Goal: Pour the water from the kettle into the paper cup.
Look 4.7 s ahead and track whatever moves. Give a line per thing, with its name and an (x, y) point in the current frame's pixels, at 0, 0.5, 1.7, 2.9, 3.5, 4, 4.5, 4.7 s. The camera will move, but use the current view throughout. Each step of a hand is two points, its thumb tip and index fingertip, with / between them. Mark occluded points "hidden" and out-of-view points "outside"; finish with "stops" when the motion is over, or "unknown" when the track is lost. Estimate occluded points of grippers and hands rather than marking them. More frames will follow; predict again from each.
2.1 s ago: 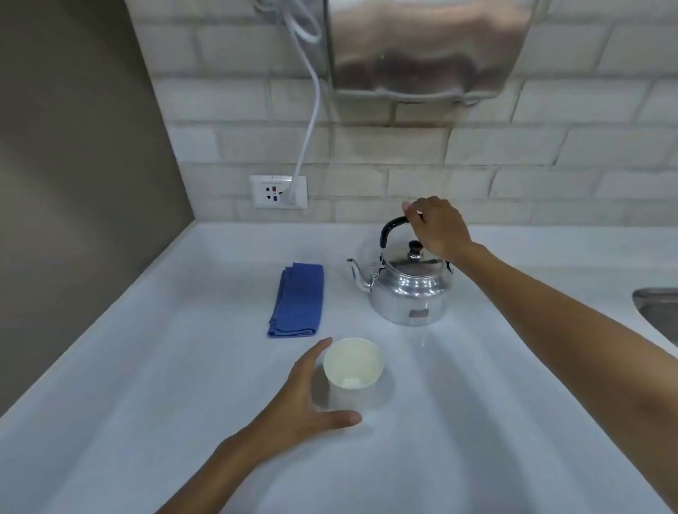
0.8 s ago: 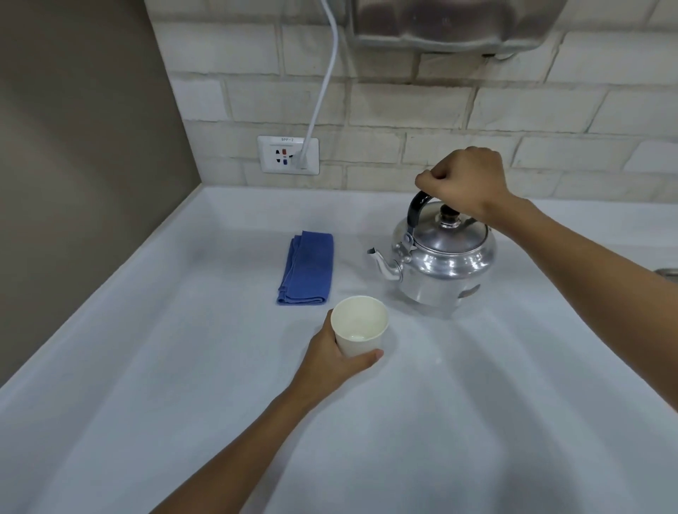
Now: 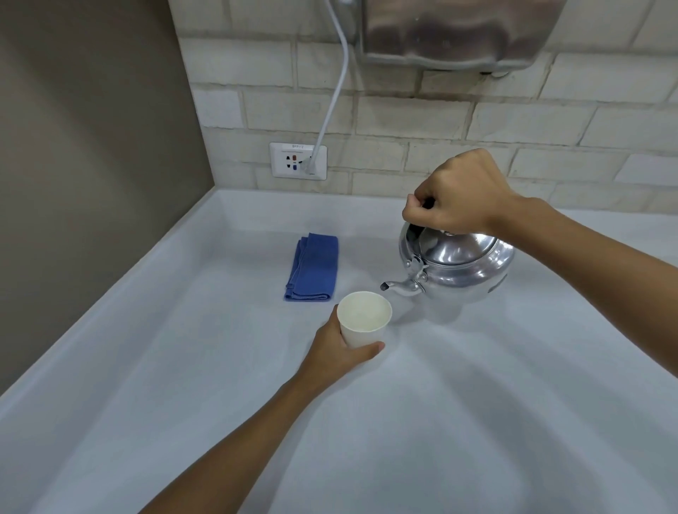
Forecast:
silver metal kettle with black handle: (457, 255) (456, 250) (464, 241) (470, 238) (471, 236) (470, 235) (466, 237) (461, 245)
right hand: (417, 193)/(452, 202) (412, 188)/(447, 198) (417, 178)/(453, 189) (423, 171)/(459, 184) (425, 168)/(460, 182) (424, 169)/(459, 183) (419, 171)/(456, 184) (417, 178)/(453, 192)

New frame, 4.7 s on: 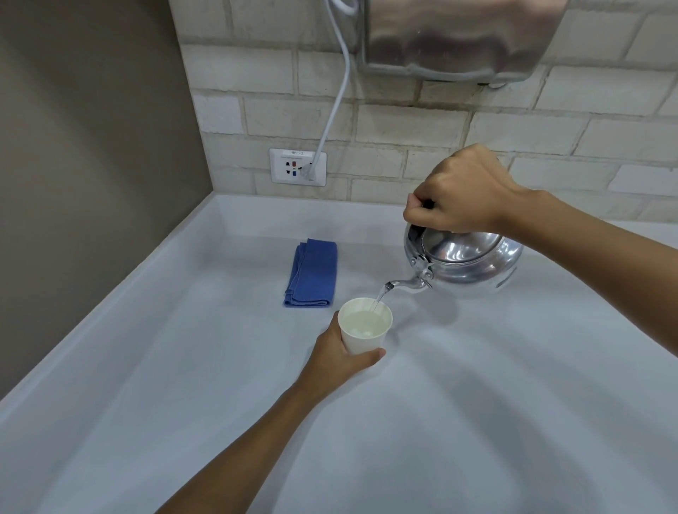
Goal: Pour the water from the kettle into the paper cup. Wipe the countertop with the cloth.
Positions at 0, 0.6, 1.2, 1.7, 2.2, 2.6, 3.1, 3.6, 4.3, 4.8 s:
silver metal kettle with black handle: (463, 253) (442, 270) (413, 256) stops
folded blue cloth: (312, 273) (312, 273) (312, 273) (312, 273) (312, 273) (315, 276) (330, 312) (303, 309) (294, 376) (291, 415)
left hand: (386, 352)/(361, 310) (385, 352)/(359, 311) (386, 353)/(362, 313) (385, 356)/(360, 312) (300, 336)/(303, 289) (321, 260)/(311, 243) (346, 302)/(354, 278) (315, 293)/(305, 272) (307, 351)/(291, 323) (303, 381)/(281, 349)
right hand: (420, 187)/(455, 201) (427, 193)/(450, 214) (411, 187)/(426, 201) (408, 193)/(418, 191) (413, 337)/(419, 315) (412, 338)/(420, 311) (410, 339)/(418, 311) stops

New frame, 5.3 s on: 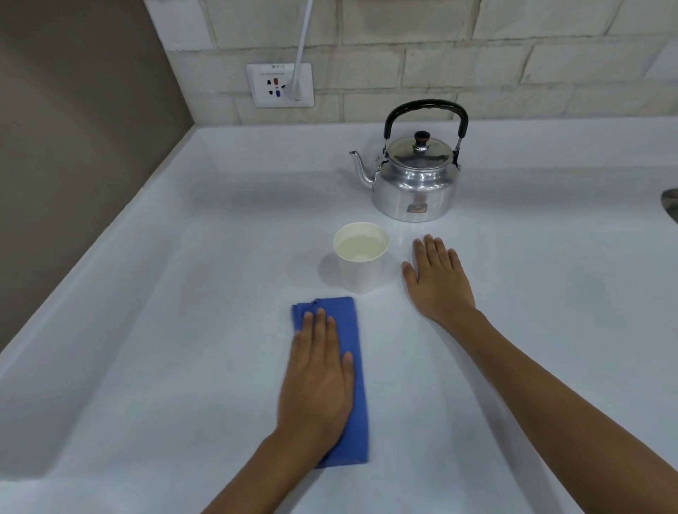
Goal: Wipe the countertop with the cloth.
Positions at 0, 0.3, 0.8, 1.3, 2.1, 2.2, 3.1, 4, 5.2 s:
folded blue cloth: (332, 382) (365, 381) (364, 377) (489, 283) (421, 278) (422, 281) (414, 360) (390, 378) (301, 299)
left hand: (347, 348)/(328, 328) (372, 339)/(357, 298) (304, 291)/(284, 262) (303, 291)/(285, 262) (304, 294)/(287, 262) (306, 292)/(288, 262) (304, 293)/(286, 263) (308, 298)/(290, 271) (319, 274)/(304, 246)
right hand: (408, 264)/(421, 239) (423, 262)/(434, 237) (332, 357)/(345, 341) (467, 266)/(478, 240) (398, 276)/(381, 245) (403, 280)/(381, 251) (391, 355)/(385, 314) (391, 325)/(397, 287) (434, 299)/(442, 268)

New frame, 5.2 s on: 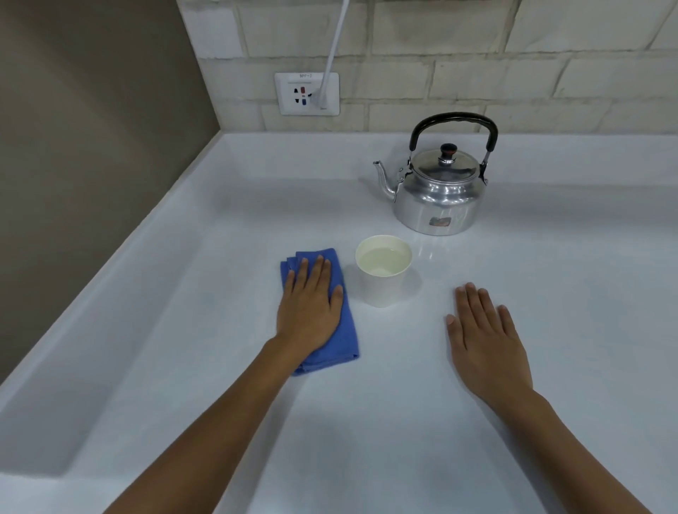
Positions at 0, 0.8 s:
folded blue cloth: (320, 311) (337, 247)
left hand: (338, 285)/(324, 256) (355, 231)/(352, 208)

